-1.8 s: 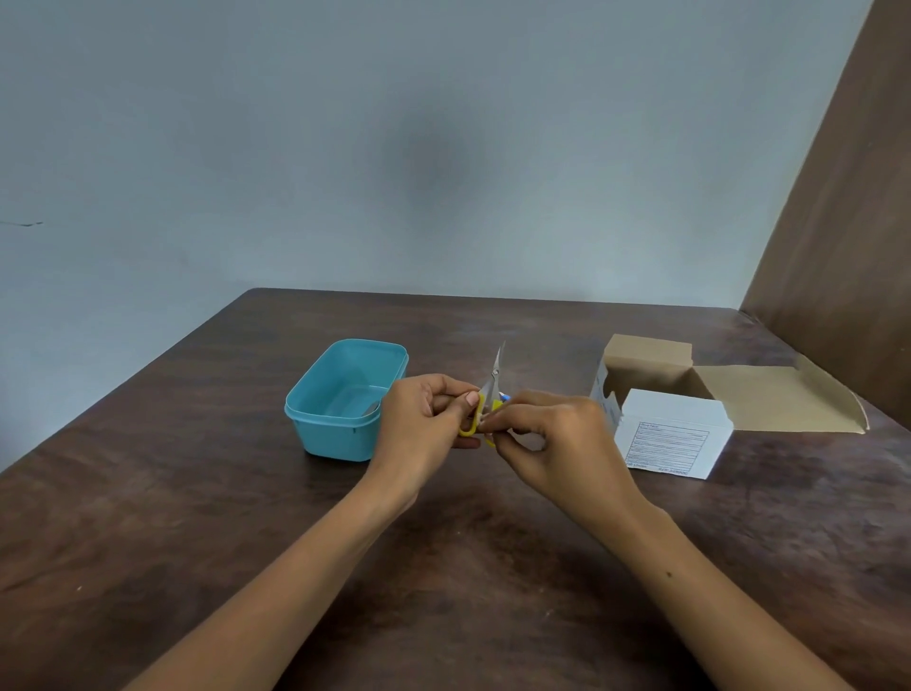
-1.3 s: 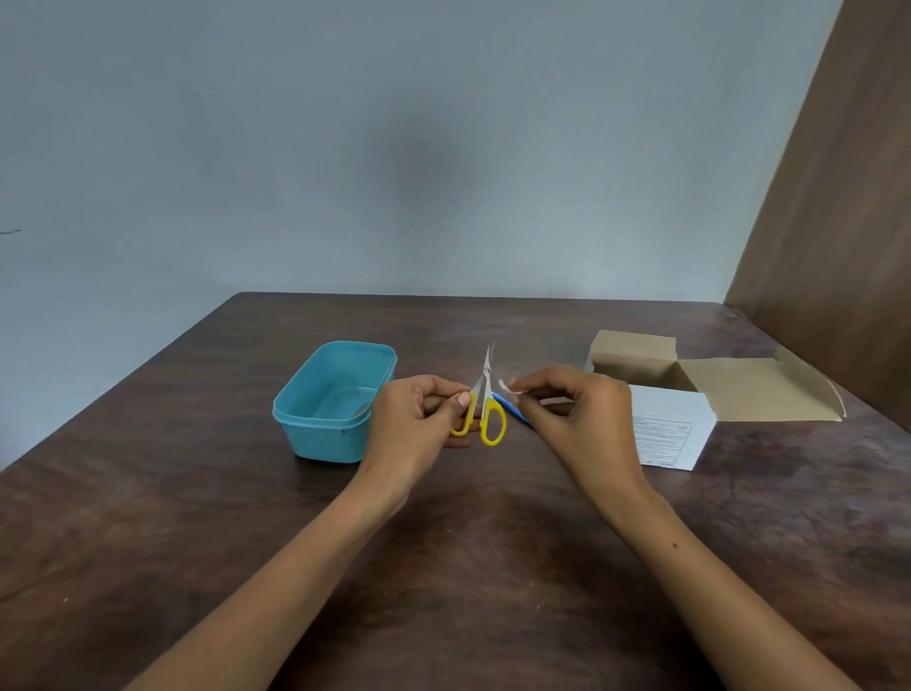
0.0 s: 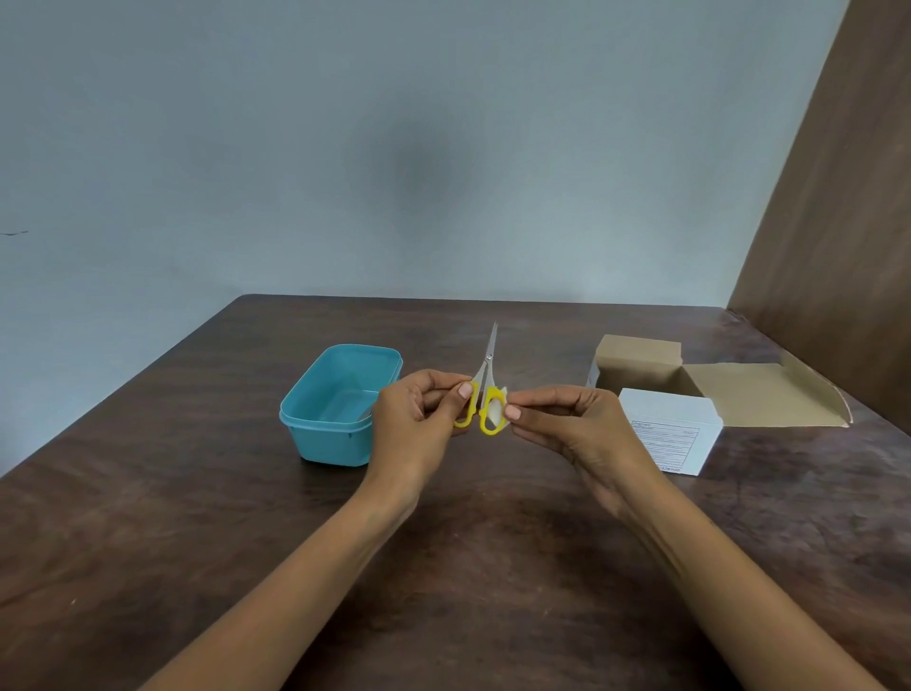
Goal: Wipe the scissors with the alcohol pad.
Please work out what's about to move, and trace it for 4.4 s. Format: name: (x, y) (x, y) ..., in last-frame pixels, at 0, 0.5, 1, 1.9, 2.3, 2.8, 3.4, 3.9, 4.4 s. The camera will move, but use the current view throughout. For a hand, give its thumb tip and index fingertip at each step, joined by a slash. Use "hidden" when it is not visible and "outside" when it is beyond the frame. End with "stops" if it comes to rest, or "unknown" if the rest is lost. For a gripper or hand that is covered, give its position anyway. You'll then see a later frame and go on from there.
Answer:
yellow-handled scissors: (485, 385) (492, 388) (494, 392) (474, 402) (473, 401) (464, 402) (478, 414) stops
white alcohol pad: (500, 407) (505, 415) (514, 415) (493, 423) (497, 403) (496, 400) (492, 401) (490, 400) (479, 408)
left hand: (467, 385)/(473, 379) (475, 389)/(483, 383) (482, 400)/(486, 397) (481, 392)/(488, 409) (473, 386)/(500, 407) (464, 384)/(488, 399) (477, 396)/(499, 407) (477, 392)/(499, 403) (476, 394)/(501, 410)
right hand: (511, 412)/(506, 399) (508, 421)/(512, 411) (511, 411)/(518, 407) (494, 436)/(499, 419) (503, 410)/(496, 387) (499, 432)/(487, 427) (498, 423)/(480, 417) (500, 421)/(481, 412) (491, 425)/(473, 411)

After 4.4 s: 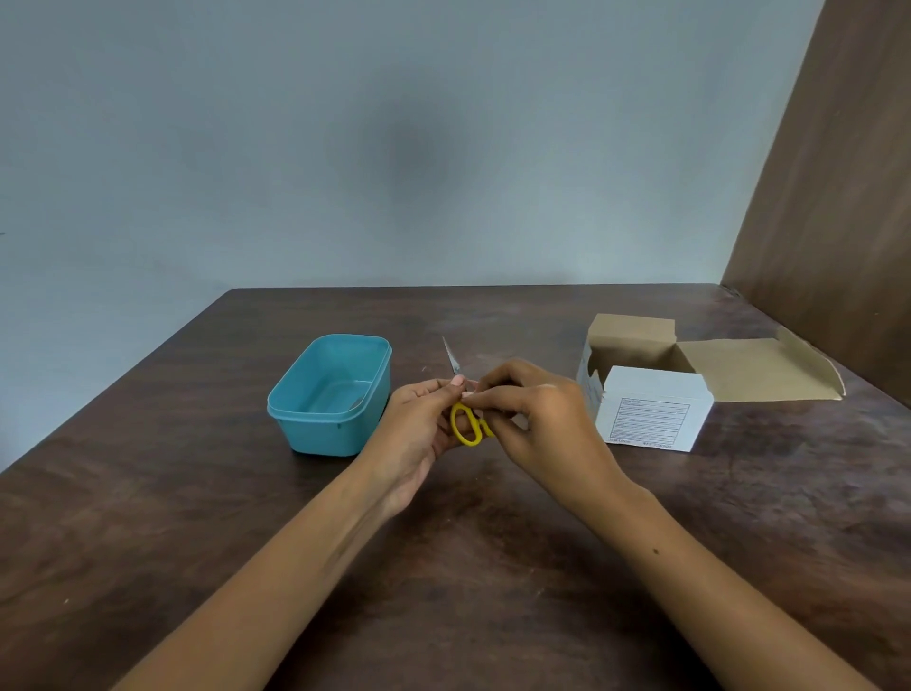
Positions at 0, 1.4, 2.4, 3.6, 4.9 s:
yellow-handled scissors: (463, 396) (482, 376) (481, 395) (482, 395) (496, 411)
white alcohol pad: (468, 392) (496, 390) (485, 387) (488, 382) (496, 379)
left hand: (465, 378)/(490, 393) (492, 398)/(488, 391) (486, 404)/(485, 403) (489, 410)/(489, 399) (498, 438)/(490, 428)
right hand: (481, 409)/(463, 395) (496, 396)/(501, 385) (497, 399)/(482, 394) (491, 404)/(481, 402) (511, 380)/(501, 372)

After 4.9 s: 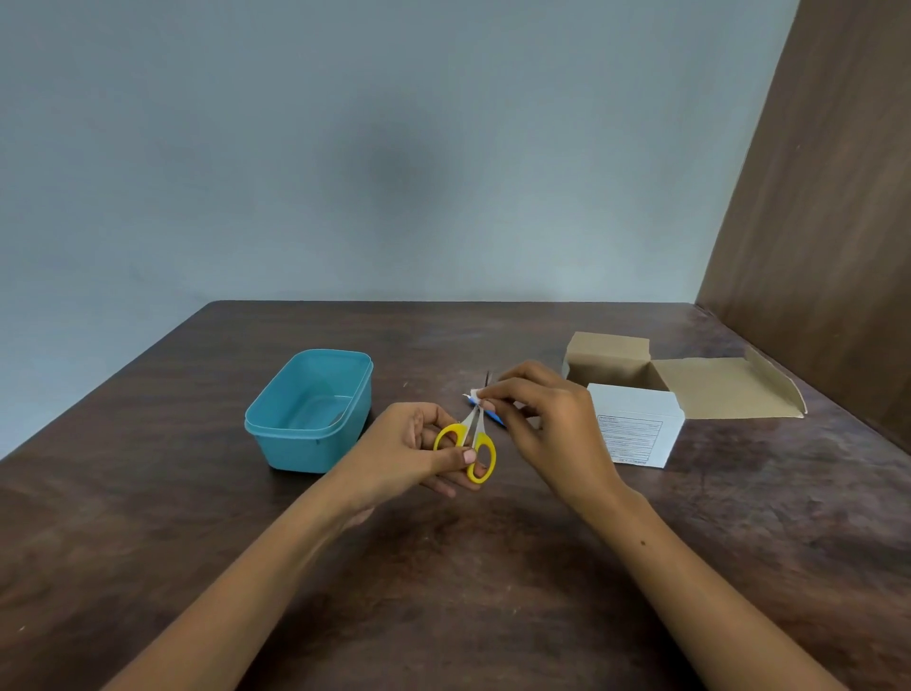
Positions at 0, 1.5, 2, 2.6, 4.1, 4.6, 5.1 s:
yellow-handled scissors: (474, 429) (470, 445) (468, 427) (484, 421) (484, 426) (464, 401) (468, 407)
white alcohol pad: (474, 396) hidden (470, 425) (483, 396) (498, 399) (504, 372) (488, 387)
left hand: (475, 455)/(468, 445) (474, 478)/(466, 438) (476, 458)/(455, 412) (461, 441)/(465, 419) (474, 425)/(473, 409) (460, 432)/(460, 419) (470, 439)/(475, 423)
right hand: (489, 398)/(479, 389) (478, 439)/(471, 438) (474, 427)/(471, 424) (494, 400)/(489, 398) (506, 391)/(504, 393) (513, 371)/(512, 370) (491, 392)/(489, 386)

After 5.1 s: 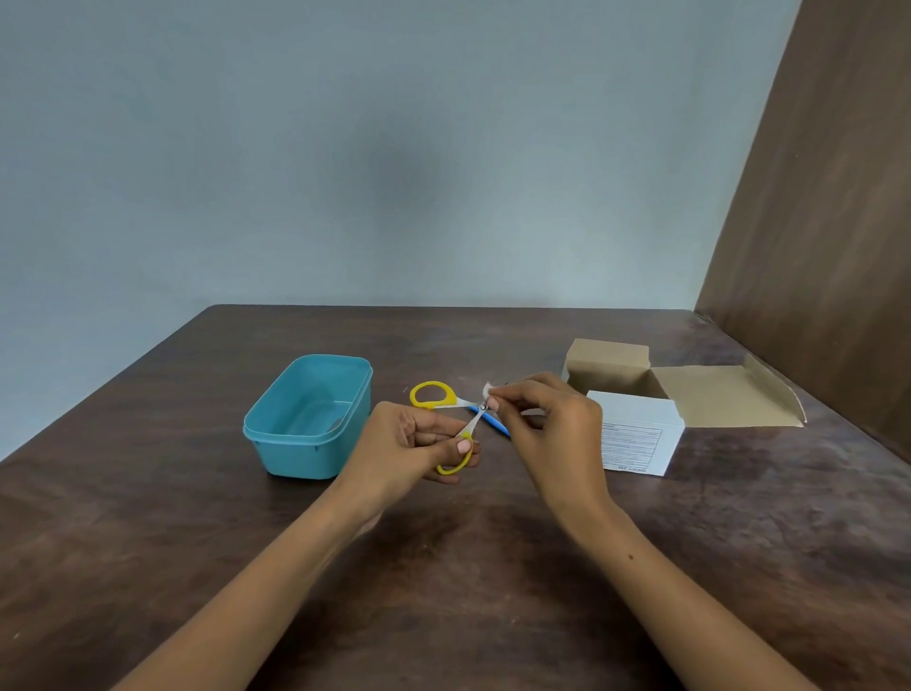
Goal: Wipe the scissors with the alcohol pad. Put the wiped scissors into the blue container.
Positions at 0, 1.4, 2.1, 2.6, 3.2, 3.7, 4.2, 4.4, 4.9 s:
yellow-handled scissors: (468, 413) (473, 407) (464, 411) (477, 432) (464, 435) (462, 413) (457, 407) (416, 384) (330, 395)
white alcohol pad: (488, 393) (498, 394) (497, 392) (496, 397) (489, 401) (477, 410) (485, 404) (488, 402) (478, 413)
left hand: (470, 446)/(475, 430) (499, 467)/(443, 349) (475, 445)/(453, 377) (459, 446)/(459, 429) (472, 436)/(454, 433) (454, 412)/(454, 411) (451, 408)/(453, 402) (408, 377)/(411, 373) (329, 369)/(329, 375)
right hand: (491, 398)/(489, 392) (500, 389)/(502, 382) (503, 383)/(502, 378) (501, 392)/(499, 393) (493, 393)/(488, 393) (481, 404)/(479, 408) (488, 399)/(490, 401) (496, 396)/(494, 395) (479, 409)/(479, 407)

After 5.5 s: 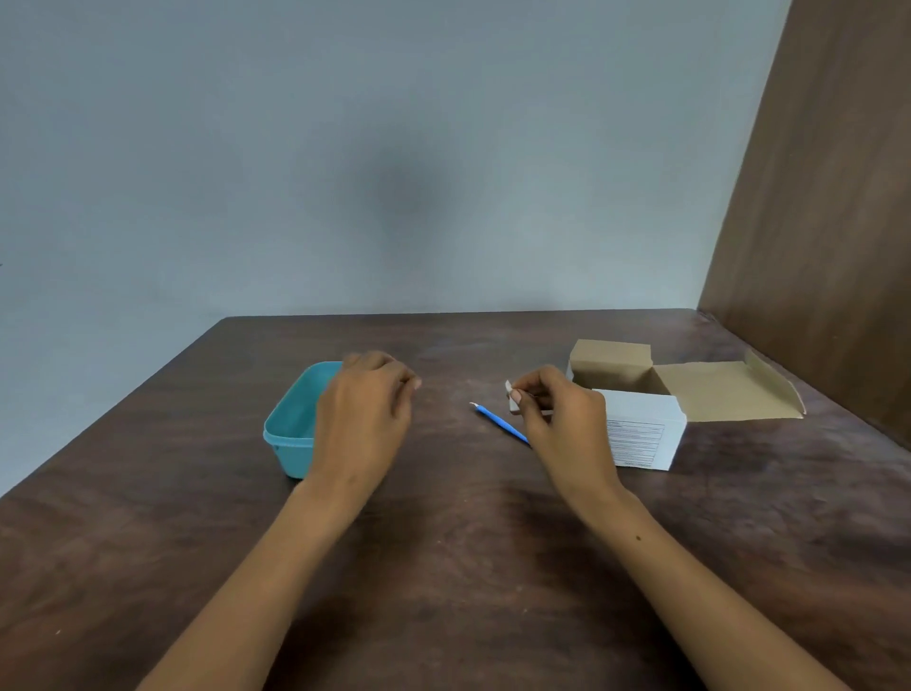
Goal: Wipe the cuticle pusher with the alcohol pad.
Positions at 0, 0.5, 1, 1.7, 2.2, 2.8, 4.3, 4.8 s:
white alcohol pad: (511, 396) (512, 403) (500, 406) (489, 406) (487, 410) (484, 420) (490, 392) (500, 386)
blue cuticle pusher: (504, 425) (504, 425) (498, 443) (452, 406) (454, 400) (453, 404) (458, 412) (467, 411)
left hand: (410, 378)/(411, 380) (492, 432)/(514, 406) (463, 447)/(475, 446) (465, 422)/(462, 414) (465, 418)/(464, 408) (469, 419)/(472, 412) stops
right hand: (513, 392)/(516, 395) (518, 397)/(516, 397) (503, 402)/(503, 405) (485, 405)/(493, 396) (485, 405)/(486, 396) (484, 412)/(478, 406) (494, 395)/(519, 379) (502, 388)/(532, 374)

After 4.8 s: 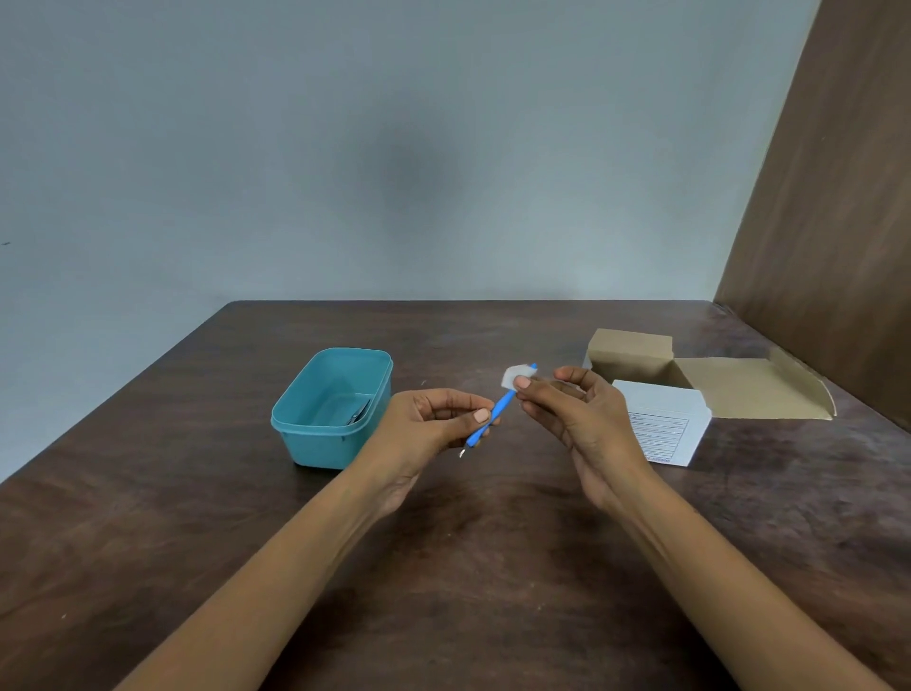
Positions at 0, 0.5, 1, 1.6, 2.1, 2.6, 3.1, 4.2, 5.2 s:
white alcohol pad: (517, 378) (514, 373) (509, 373) (513, 370) (522, 363) (529, 359) (502, 373) (521, 358) (514, 377)
blue cuticle pusher: (500, 406) (498, 399) (492, 400) (494, 391) (494, 391) (500, 380) (509, 370) (514, 368) (520, 370)
left hand: (489, 417)/(493, 405) (482, 411)/(490, 407) (481, 414)/(490, 410) (477, 406)/(483, 397) (476, 396)/(489, 415) (470, 398)/(473, 410) (483, 395)/(491, 411) (496, 402)/(508, 421) (491, 406)/(503, 417)
right hand: (520, 379)/(550, 366) (516, 378)/(549, 362) (513, 379)/(543, 365) (515, 378)/(548, 366) (523, 369)/(560, 360) (530, 365)/(568, 360) (504, 380)/(538, 360) (529, 372)/(558, 352) (497, 392)/(480, 387)

